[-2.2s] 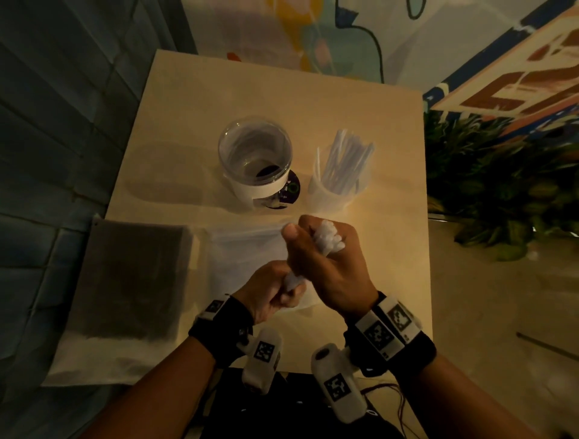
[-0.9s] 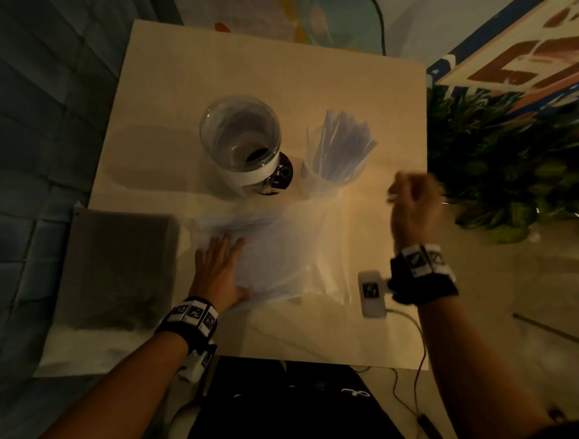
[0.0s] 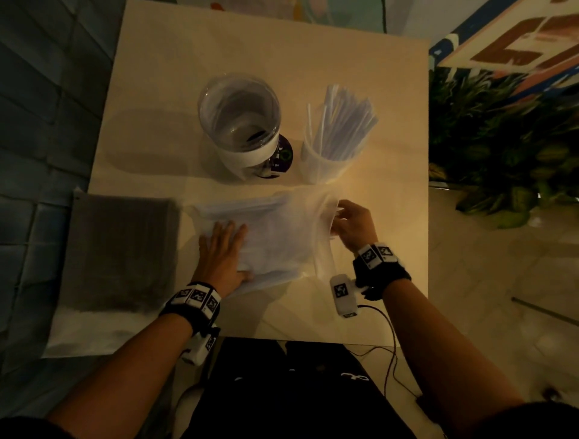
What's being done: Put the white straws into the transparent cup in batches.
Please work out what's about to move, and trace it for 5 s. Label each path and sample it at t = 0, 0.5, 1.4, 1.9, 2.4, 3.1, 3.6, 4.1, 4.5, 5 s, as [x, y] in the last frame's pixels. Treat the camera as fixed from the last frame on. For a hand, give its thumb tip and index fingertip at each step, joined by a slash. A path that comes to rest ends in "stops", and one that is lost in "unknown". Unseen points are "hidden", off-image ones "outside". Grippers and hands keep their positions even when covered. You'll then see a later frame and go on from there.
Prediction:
bundle of white straws: hidden hidden [332, 221] [338, 215] [358, 217] [436, 185] [369, 190] [322, 231] [311, 237] [313, 232]
clear plastic straw bag: [267, 240] [268, 239] [270, 237] [268, 237] [268, 238] [238, 232] stops
left hand: [252, 273]/[243, 224] [255, 272]/[244, 223] [255, 273]/[245, 224] [255, 271]/[246, 223] [254, 272]/[246, 223] [257, 272]/[246, 223] [257, 215]/[293, 230] [265, 225]/[300, 231] [279, 230]/[304, 247] [299, 256]/[289, 271]
right hand: [327, 221]/[326, 211] [314, 240]/[316, 263] [322, 214]/[318, 224] [323, 198]/[319, 208] [361, 197]/[358, 209] [441, 136]/[434, 163] [340, 154]/[337, 196] [298, 171]/[295, 222] [287, 174]/[294, 227] [287, 193]/[301, 235]

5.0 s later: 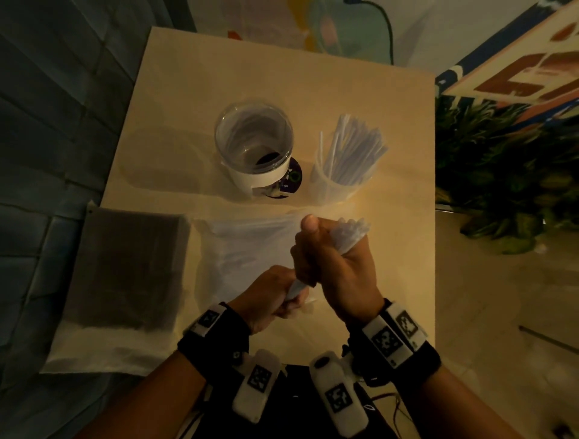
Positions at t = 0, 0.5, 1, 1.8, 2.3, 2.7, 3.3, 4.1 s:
bundle of white straws: [326, 258] [431, 111] hidden hidden hidden hidden hidden hidden
bundle of white straws: hidden hidden hidden hidden hidden hidden [334, 237] [346, 241]
clear plastic straw bag: [261, 254] [261, 254] [261, 254] [275, 259] stops
left hand: [308, 280]/[298, 296] [269, 293]/[259, 233] [265, 298]/[258, 241] [265, 296]/[250, 240] stops
right hand: [304, 222]/[315, 263] [441, 53]/[422, 95] [397, 81]/[395, 107] [319, 258]/[319, 260] [309, 241]/[311, 244] [339, 238]/[337, 243] [320, 243]/[311, 245] [330, 230]/[330, 243]

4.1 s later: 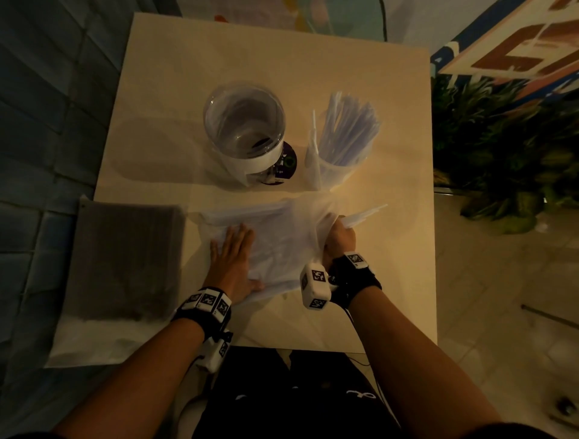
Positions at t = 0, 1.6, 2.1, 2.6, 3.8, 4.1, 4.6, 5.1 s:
bundle of white straws: [344, 224] [449, 152] [343, 172] [280, 184] [298, 206] [291, 203] [223, 166] [225, 187]
clear plastic straw bag: [270, 245] [237, 237] stops
right hand: [327, 213]/[327, 227] [433, 116]/[420, 138] unknown

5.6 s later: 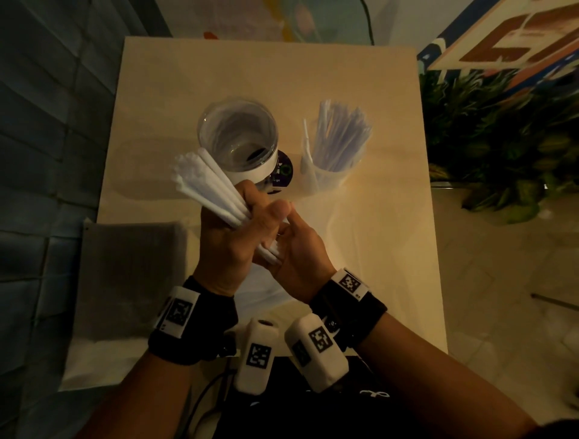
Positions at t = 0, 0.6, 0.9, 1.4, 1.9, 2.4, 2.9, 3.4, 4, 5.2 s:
bundle of white straws: [226, 203] [252, 215] [317, 240] [436, 106] hidden hidden hidden hidden hidden hidden
clear plastic straw bag: [263, 281] [263, 281] [263, 281] [263, 281] [263, 281] [263, 281] [270, 255] stops
left hand: [284, 201]/[262, 219] [283, 231]/[276, 247] [321, 279]/[320, 254] [281, 254]/[262, 264] [269, 289]/[254, 246] [263, 289]/[243, 241] [255, 291]/[248, 243] [258, 291]/[250, 243] stops
right hand: [290, 205]/[249, 223] [302, 202]/[286, 204] [274, 227]/[289, 255] [482, 7]/[471, 68] [355, 75]/[360, 92] [363, 233]/[358, 233] [311, 246]/[312, 248] [338, 229]/[341, 219] [311, 230]/[308, 230] [324, 227]/[318, 230]

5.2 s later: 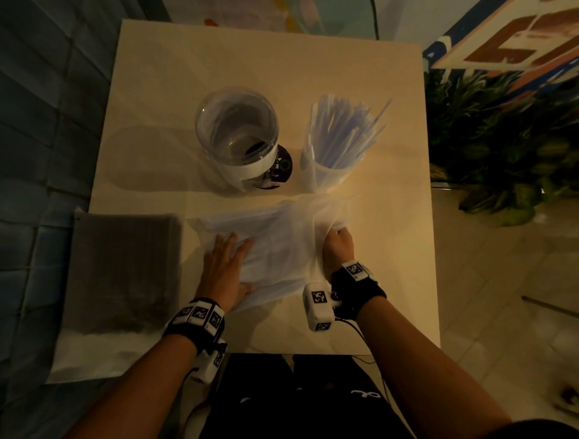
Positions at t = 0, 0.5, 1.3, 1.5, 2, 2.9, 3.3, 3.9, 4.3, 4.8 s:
bundle of white straws: [334, 229] [366, 225] [309, 225] [297, 227] [293, 232] [396, 90] hidden hidden hidden hidden
clear plastic straw bag: [270, 251] [272, 251] [253, 249] [253, 249] [253, 249] [253, 249] [253, 249] [274, 249] [268, 250] [267, 250]
left hand: [255, 285]/[248, 237] [254, 285]/[247, 238] [314, 250]/[313, 232] [299, 241]/[288, 268] [298, 239]/[287, 262] [262, 284]/[248, 242] [257, 291]/[245, 240] [259, 290]/[245, 237] [259, 289]/[252, 240] [258, 291]/[251, 242]
right hand: [322, 225]/[316, 228] [371, 197]/[366, 214] [279, 208]/[287, 226] [289, 192]/[304, 183] [288, 216]/[295, 177] [383, 51]/[369, 87] [372, 61]/[380, 72] [327, 240]/[328, 255] [303, 208]/[305, 211] [313, 212]/[312, 214]

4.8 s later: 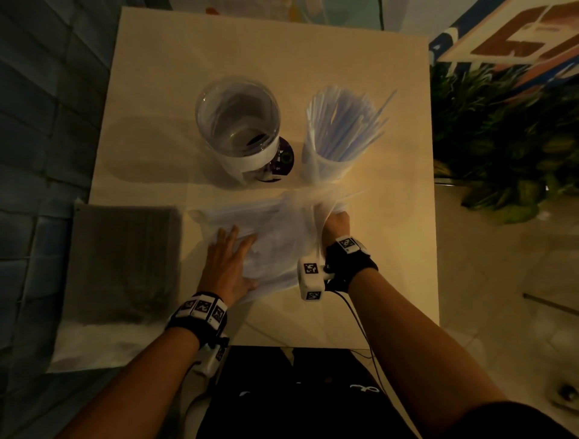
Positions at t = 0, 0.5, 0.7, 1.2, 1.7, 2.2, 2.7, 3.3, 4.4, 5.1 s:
bundle of white straws: [331, 210] [345, 213] [355, 215] [424, 188] [362, 198] [296, 212] [293, 216] [425, 72] hidden hidden
clear plastic straw bag: [267, 243] [272, 240] [273, 240] [281, 247] stops
left hand: [258, 284]/[251, 235] [259, 283]/[252, 232] [260, 282]/[251, 233] [261, 282]/[253, 232] [247, 233]/[260, 234] [247, 220]/[286, 233] [280, 226]/[284, 241] [302, 207]/[288, 202] [351, 148]/[319, 112] [363, 136]/[333, 91]
right hand: [315, 205]/[313, 208] [352, 193]/[335, 206] [367, 186]/[357, 206] [460, 122]/[443, 162] [389, 116]/[379, 169] [269, 167]/[277, 191] [246, 200]/[267, 221] [426, 11]/[413, 45] [330, 132]/[340, 83] [330, 154]/[339, 111]

